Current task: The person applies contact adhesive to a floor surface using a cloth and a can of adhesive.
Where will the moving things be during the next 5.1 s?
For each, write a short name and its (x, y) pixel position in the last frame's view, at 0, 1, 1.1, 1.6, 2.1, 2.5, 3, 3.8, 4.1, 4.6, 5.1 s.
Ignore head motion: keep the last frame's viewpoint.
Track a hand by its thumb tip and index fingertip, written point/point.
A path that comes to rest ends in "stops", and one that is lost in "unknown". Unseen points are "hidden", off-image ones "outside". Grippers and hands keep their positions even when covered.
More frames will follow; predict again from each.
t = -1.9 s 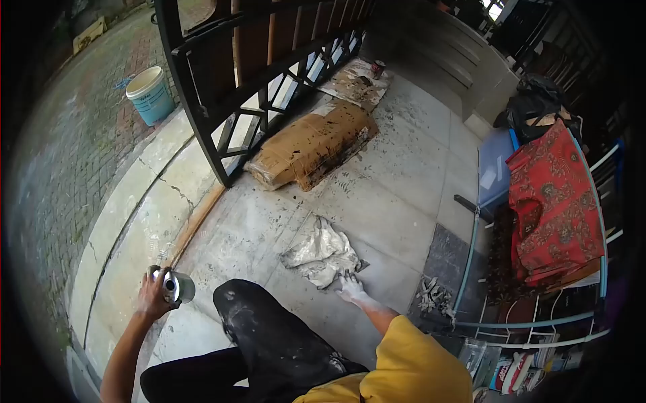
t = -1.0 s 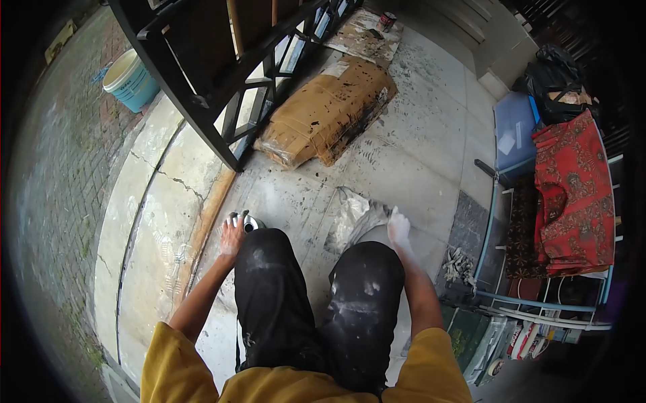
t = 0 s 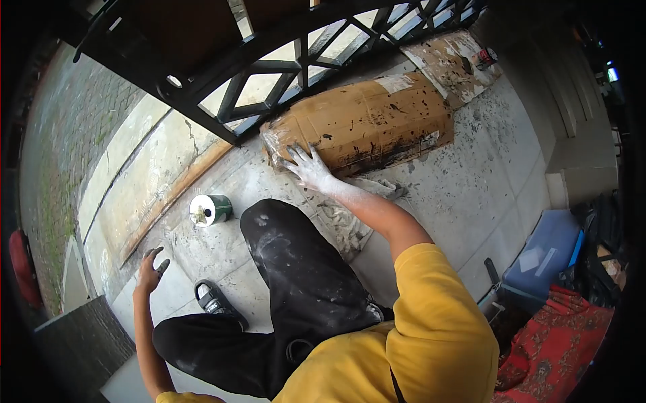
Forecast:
stained white cloth: (351, 217) (351, 217) (351, 217) (351, 217) (351, 217) (350, 227) (355, 232) (317, 237) (279, 232) (272, 224) (268, 255)
paint-spattered brown cardboard: (358, 125) (341, 125) (351, 116) (389, 83) (344, 148) (331, 147) stops
left hand: (168, 264)/(160, 248) (194, 229)/(187, 220) (187, 239)/(180, 229) (224, 243)/(203, 230) (256, 263)/(246, 250) (267, 268)/(262, 254) (233, 278)/(220, 273) (256, 295)/(248, 284) (235, 303)/(223, 298) (256, 301)/(246, 295) (245, 312)/(240, 307)
right hand: (297, 183)/(281, 161) (285, 159)/(266, 130) (293, 137)/(277, 108) (341, 114)/(338, 79) (297, 207)/(285, 191) (348, 229)/(341, 213) (356, 234)/(353, 226) (318, 232)/(311, 223) (277, 219)/(275, 209) (255, 218)/(258, 216) (234, 241)/(243, 241)

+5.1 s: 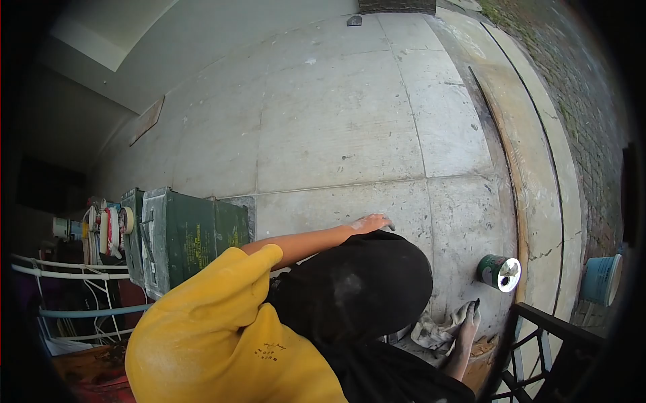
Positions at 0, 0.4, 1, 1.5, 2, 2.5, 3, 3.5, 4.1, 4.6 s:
green adhesive can: (499, 273) (499, 273) (499, 273) (499, 273) (499, 273) (499, 273) (499, 273) (499, 273) (500, 272) (495, 288)
stained white cloth: (440, 330) (457, 329) (427, 271) (425, 268) (428, 273) (425, 262) (428, 262) (425, 373) (420, 359) (420, 359)
left hand: (384, 235)/(391, 228) (352, 207)/(350, 191) (329, 205)/(326, 191) (330, 205)/(330, 189) (331, 207)/(329, 191) (330, 206)/(330, 191) (329, 205)/(329, 189) (338, 220)/(339, 206) (369, 206)/(370, 193) (376, 220)/(379, 210)
right hand: (472, 303)/(464, 310) (485, 322)/(477, 318) (426, 228)/(429, 229) (424, 223)/(430, 229) (425, 226)/(431, 233) (428, 213)/(432, 219) (428, 212)/(434, 216) (435, 344)/(437, 348) (484, 278)/(508, 271) (476, 284)/(507, 292)

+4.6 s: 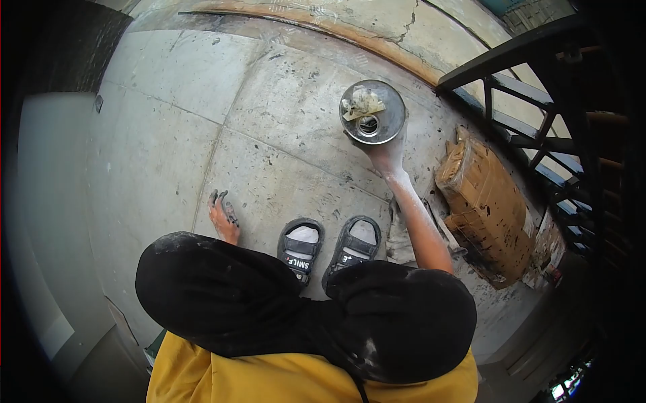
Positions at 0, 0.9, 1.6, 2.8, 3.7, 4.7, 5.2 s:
green adhesive can: (372, 114) (466, 60) (395, 94) (391, 76) (383, 155) (329, 124) (324, 124)
right hand: (347, 137)/(390, 100) (407, 88)/(461, 59) (377, 123)/(428, 80) (382, 96)/(407, 63) (378, 171)/(383, 141) (331, 142)/(314, 116) (327, 139)/(306, 119)

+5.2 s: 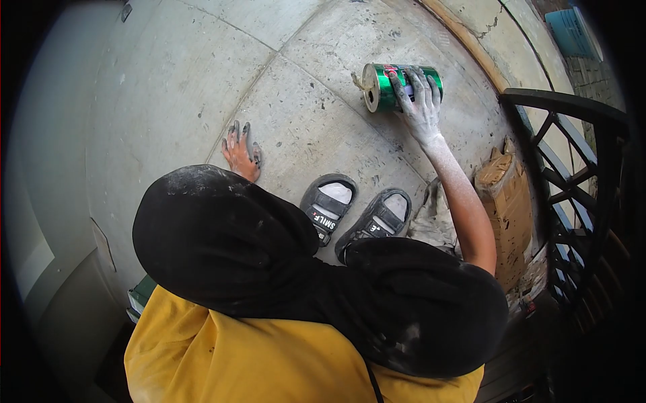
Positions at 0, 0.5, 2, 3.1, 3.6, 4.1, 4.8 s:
green adhesive can: (401, 88) (402, 87) (402, 87) (397, 88) (441, 90) (448, 108) (448, 108)
stained white cloth: (434, 221) (434, 221) (434, 221) (434, 221) (434, 221) (434, 221) (420, 209)
left hand: (257, 146)/(245, 130) (256, 145)/(245, 128) (256, 146)/(245, 132) (256, 145)/(246, 128) (256, 146)/(245, 130) (256, 144)/(245, 128) (234, 154)/(224, 142)
right hand: (396, 103)/(389, 75) (401, 105)/(389, 76) (403, 97)/(382, 80) (399, 98)/(377, 80) (412, 102)/(463, 90) (443, 195)/(473, 189) (391, 187)/(404, 180)

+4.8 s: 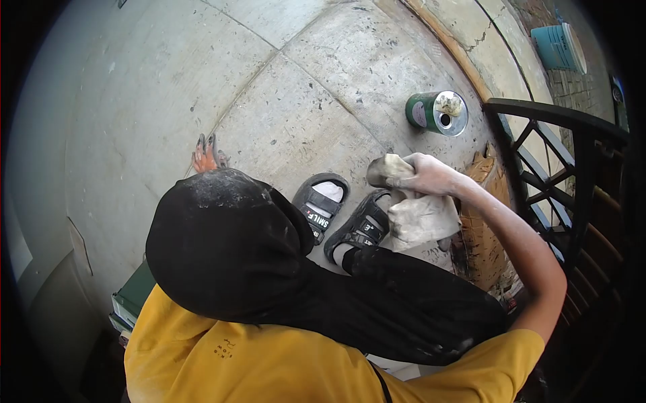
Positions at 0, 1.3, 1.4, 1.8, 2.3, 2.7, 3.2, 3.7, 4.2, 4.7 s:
stained white cloth: (416, 205) (361, 131) (356, 132) (359, 154) (342, 115) (361, 117) (357, 117) (372, 126) (372, 122) (371, 118)
left hand: (226, 151)/(216, 139) (234, 132)/(224, 118) (288, 90)/(283, 69) (441, 127)/(441, 98) (427, 162)/(438, 137) (439, 158)/(443, 130) (433, 160)/(437, 136) (435, 156)/(434, 136) stops
right hand: (391, 183)/(401, 177) (356, 118)/(361, 98) (348, 122)/(356, 103) (347, 139)/(352, 124) (342, 101)/(348, 86) (350, 121)/(356, 99) (340, 113)/(348, 85) (346, 116)/(354, 91) (348, 125)/(342, 101) (356, 134)/(347, 114)

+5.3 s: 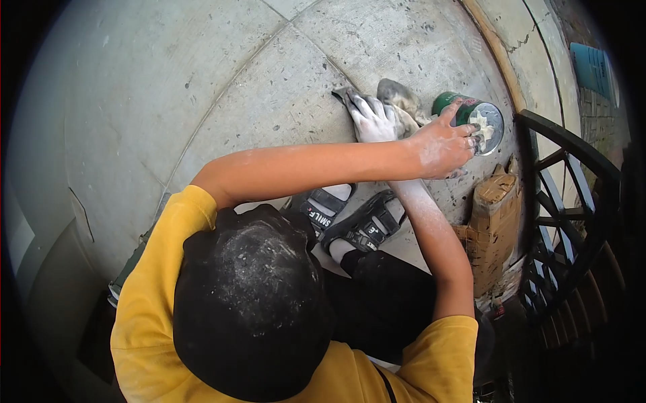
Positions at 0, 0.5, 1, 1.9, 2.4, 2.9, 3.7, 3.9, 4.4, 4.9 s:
stained white cloth: (384, 109) (391, 121) (397, 132) (408, 128) (392, 111) (402, 150) (386, 139) (384, 126) (383, 31) (366, 123)
left hand: (456, 172)/(462, 151) (457, 170)/(463, 150) (456, 170)/(463, 151) (454, 170)/(463, 150) (454, 167)/(464, 151) (402, 143)/(406, 121) (373, 167)/(375, 129) (362, 155)/(377, 132) (351, 45)/(368, 26) (340, 148)/(355, 136)
right hand: (356, 121)/(350, 101) (365, 128)/(360, 110) (378, 146)/(376, 125) (398, 129)/(392, 112) (370, 93)/(368, 75) (409, 153)/(406, 133) (395, 171)/(395, 146) (399, 163)/(388, 145) (389, 60)/(385, 50) (379, 165)/(375, 156)

